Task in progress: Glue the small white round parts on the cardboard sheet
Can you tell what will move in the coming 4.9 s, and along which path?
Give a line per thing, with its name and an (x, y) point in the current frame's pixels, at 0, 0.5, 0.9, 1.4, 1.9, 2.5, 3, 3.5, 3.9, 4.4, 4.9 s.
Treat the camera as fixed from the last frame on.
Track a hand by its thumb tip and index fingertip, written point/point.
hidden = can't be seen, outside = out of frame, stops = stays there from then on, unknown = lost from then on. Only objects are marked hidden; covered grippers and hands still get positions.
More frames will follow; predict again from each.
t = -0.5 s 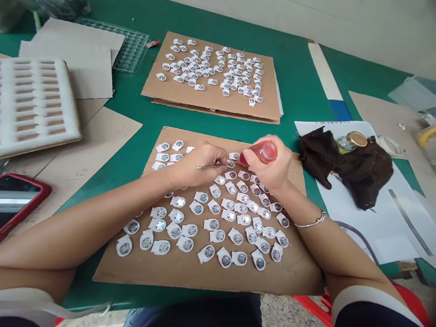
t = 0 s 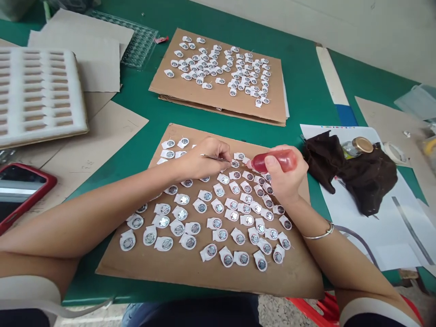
red glue squeeze bottle: (274, 162) (266, 163) (265, 164) (266, 163) (268, 161) (270, 160) (270, 159) (271, 158) (271, 158) (270, 157) (293, 148)
right hand: (265, 158)/(273, 153) (256, 160)/(264, 155) (255, 161)/(263, 156) (256, 160)/(264, 156) (259, 157)/(266, 155) (260, 157)/(268, 154) (261, 155)/(269, 153) (262, 154)/(269, 152) (262, 154)/(269, 152) (262, 153)/(269, 152) (304, 139)/(293, 145)

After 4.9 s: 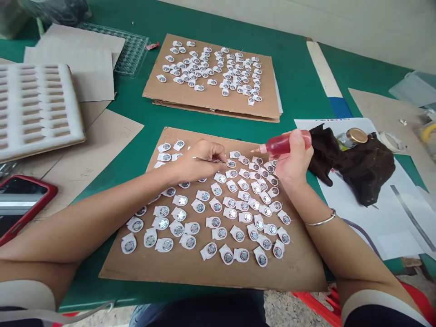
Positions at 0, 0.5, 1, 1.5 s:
red glue squeeze bottle: (286, 143) (295, 120) (305, 120) (311, 117)
thin metal pick tool: (209, 161) (219, 149) (231, 141) (212, 152)
left hand: (226, 166)/(225, 167) (230, 149)/(230, 152) (244, 149)/(242, 148) (231, 154)/(229, 156)
right hand: (296, 133)/(286, 140) (312, 105)/(299, 113) (331, 105)/(309, 109) (334, 100)/(316, 114)

